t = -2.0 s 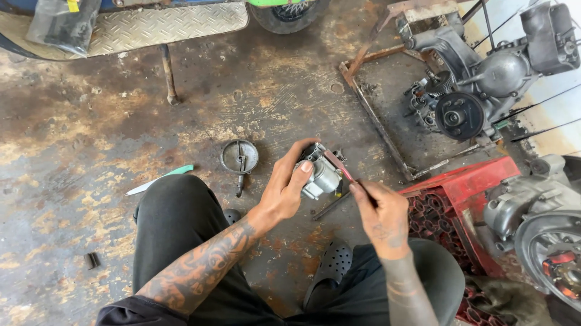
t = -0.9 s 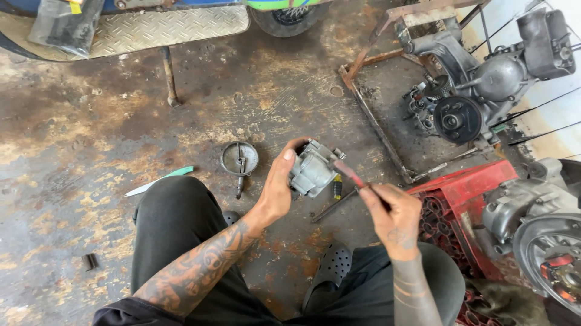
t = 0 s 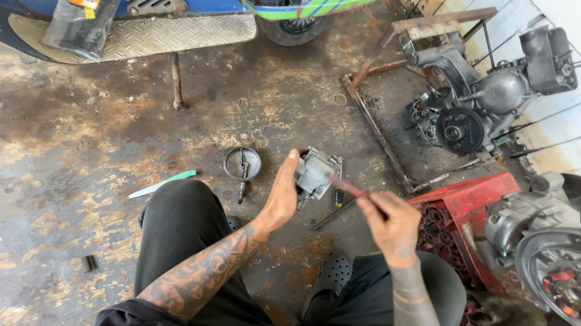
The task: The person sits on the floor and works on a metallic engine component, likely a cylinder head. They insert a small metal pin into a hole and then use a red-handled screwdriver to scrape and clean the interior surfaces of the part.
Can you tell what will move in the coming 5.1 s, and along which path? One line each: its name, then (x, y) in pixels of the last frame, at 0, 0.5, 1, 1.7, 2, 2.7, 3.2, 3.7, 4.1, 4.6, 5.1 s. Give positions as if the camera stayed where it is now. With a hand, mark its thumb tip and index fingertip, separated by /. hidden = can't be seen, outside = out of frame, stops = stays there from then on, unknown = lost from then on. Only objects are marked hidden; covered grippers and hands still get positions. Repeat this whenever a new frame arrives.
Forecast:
red-handled cleaning brush: (358, 194) (337, 201) (356, 187) (343, 189) (341, 190) (352, 185) (352, 182) (346, 189) (353, 192) (360, 190) (353, 191)
left hand: (295, 153)/(313, 151) (294, 152)/(304, 149) (300, 152)/(305, 149) (300, 153)/(301, 149) (299, 152)/(303, 152) (305, 157)/(305, 156) (302, 156)/(298, 156) (310, 157)/(306, 160) (296, 155)/(309, 166) (293, 147)/(306, 163) (290, 146)/(297, 161)
right hand: (357, 199)/(364, 198) (338, 203)/(345, 195) (354, 189)/(359, 187) (343, 189)/(346, 191) (345, 188)/(348, 192) (351, 186)/(359, 189) (350, 183)/(358, 186) (347, 191)/(357, 190) (352, 193)/(361, 193) (358, 191)/(367, 191) (352, 193)/(359, 192)

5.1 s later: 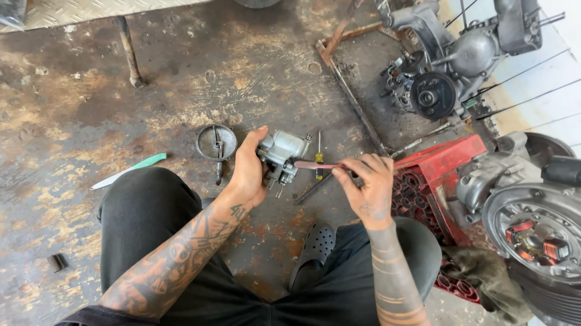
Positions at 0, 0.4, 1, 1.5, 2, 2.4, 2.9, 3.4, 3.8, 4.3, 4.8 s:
silver metal carburetor body: (282, 156) (284, 157) (284, 155) (278, 149) (284, 156) (265, 143) (228, 154) (230, 177) (248, 173) (261, 167) (264, 160)
red-handled cleaning brush: (332, 167) (339, 161) (346, 163) (329, 172) (320, 183) (457, 179) (546, 209) (416, 203) (292, 167) (285, 165) (281, 166)
left hand: (262, 123)/(271, 139) (260, 125)/(289, 139) (258, 123)/(287, 136) (263, 115)/(267, 131) (277, 121)/(277, 135) (248, 108)/(269, 124) (233, 153)/(227, 109) (238, 194)/(233, 150) (249, 188)/(251, 158) (260, 178)/(265, 155) (270, 175)/(262, 149)
right hand: (331, 169)/(338, 167) (337, 163)/(342, 163) (342, 163)/(350, 162) (330, 185)/(337, 181) (331, 190)/(330, 205) (472, 179)/(440, 190) (558, 219)/(514, 216) (421, 206)/(405, 213) (290, 174)/(292, 175) (287, 169)/(286, 169) (281, 165)/(285, 166)

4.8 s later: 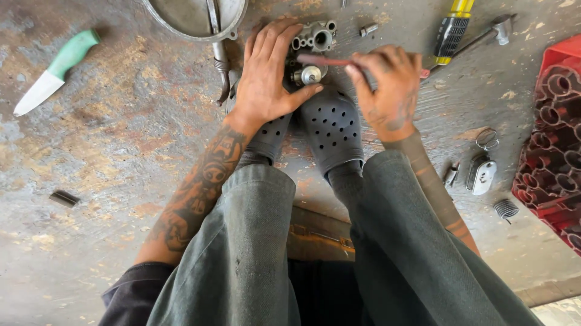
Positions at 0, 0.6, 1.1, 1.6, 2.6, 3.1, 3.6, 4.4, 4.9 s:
red-handled cleaning brush: (345, 62) (350, 53) (340, 54) (353, 61) (367, 53) (360, 66) (400, 31) (388, 48) (369, 60)
left hand: (322, 87)/(302, 25) (325, 92)/(299, 30) (323, 90)/(295, 31) (320, 91)/(294, 34) (319, 90)/(292, 36) (317, 91)/(290, 36) (317, 92)/(292, 33) (325, 92)/(300, 35) (325, 91)/(300, 36)
right hand: (347, 64)/(355, 60) (344, 53)/(353, 45) (337, 55)/(343, 45) (350, 60)/(359, 53) (360, 53)/(369, 45) (354, 66)/(361, 58) (394, 34)/(403, 30) (384, 46)/(393, 45) (365, 59)/(375, 56)

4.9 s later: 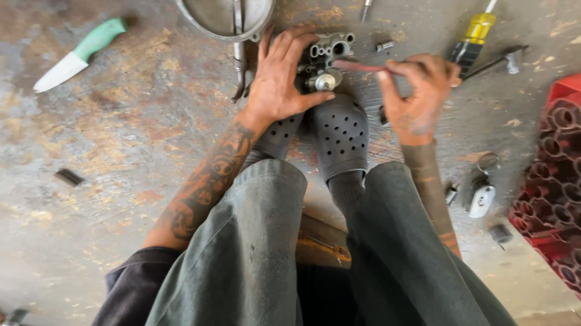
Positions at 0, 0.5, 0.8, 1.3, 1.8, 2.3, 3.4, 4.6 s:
red-handled cleaning brush: (381, 70) (385, 83) (383, 84) (394, 82) (397, 76) (396, 71) (366, 75) (361, 71)
right hand: (378, 68)/(387, 67) (381, 88)/(387, 81) (380, 90)/(386, 82) (390, 87)/(399, 80) (391, 79)/(399, 75) (390, 71)/(400, 68) (363, 78)/(370, 72) (356, 73)/(364, 65)

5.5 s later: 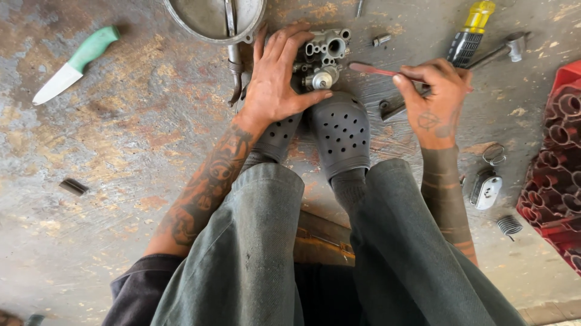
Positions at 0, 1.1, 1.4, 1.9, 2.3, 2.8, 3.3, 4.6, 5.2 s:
silver metal carburetor body: (321, 59) (316, 62) (304, 53) (304, 61) (303, 62) (304, 64) (307, 66) stops
red-handled cleaning brush: (398, 75) (377, 81) (396, 95) (344, 77) (354, 81) (363, 96) (370, 87) (375, 92) (356, 66)
left hand: (330, 94)/(313, 36) (329, 97)/(305, 41) (325, 84)/(287, 41) (324, 94)/(302, 32) (327, 96)/(293, 38) (324, 92)/(295, 40) (316, 84)/(294, 49) stops
right hand: (392, 79)/(399, 71) (374, 89)/(380, 80) (396, 104)/(400, 97) (345, 81)/(350, 72) (351, 85)/(357, 78) (362, 100)/(365, 92) (369, 88)/(372, 82) (374, 94)/(377, 91) (354, 70)/(358, 64)

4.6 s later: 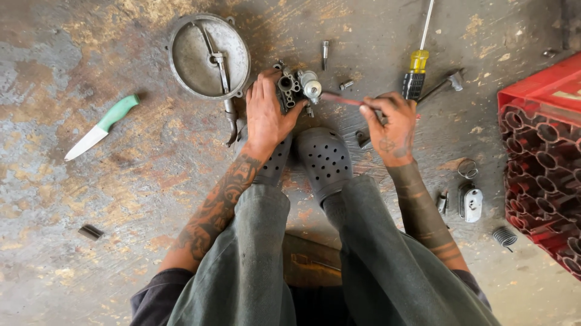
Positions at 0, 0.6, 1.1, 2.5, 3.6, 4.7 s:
silver metal carburetor body: (295, 89) (298, 89) (297, 88) (296, 87) (301, 95) (301, 101)
red-handled cleaning brush: (361, 103) (340, 83) (338, 67) (328, 78) (367, 106) (354, 112)
left hand: (307, 104)/(281, 76) (309, 106)/(284, 75) (305, 103)/(283, 73) (301, 103)/(282, 69) (290, 116)/(304, 67) (296, 123)/(292, 78)
right hand: (361, 105)/(364, 102) (339, 87)/(341, 81) (337, 69)/(340, 64) (326, 78)/(328, 74) (370, 116)/(370, 105) (356, 115)/(355, 111)

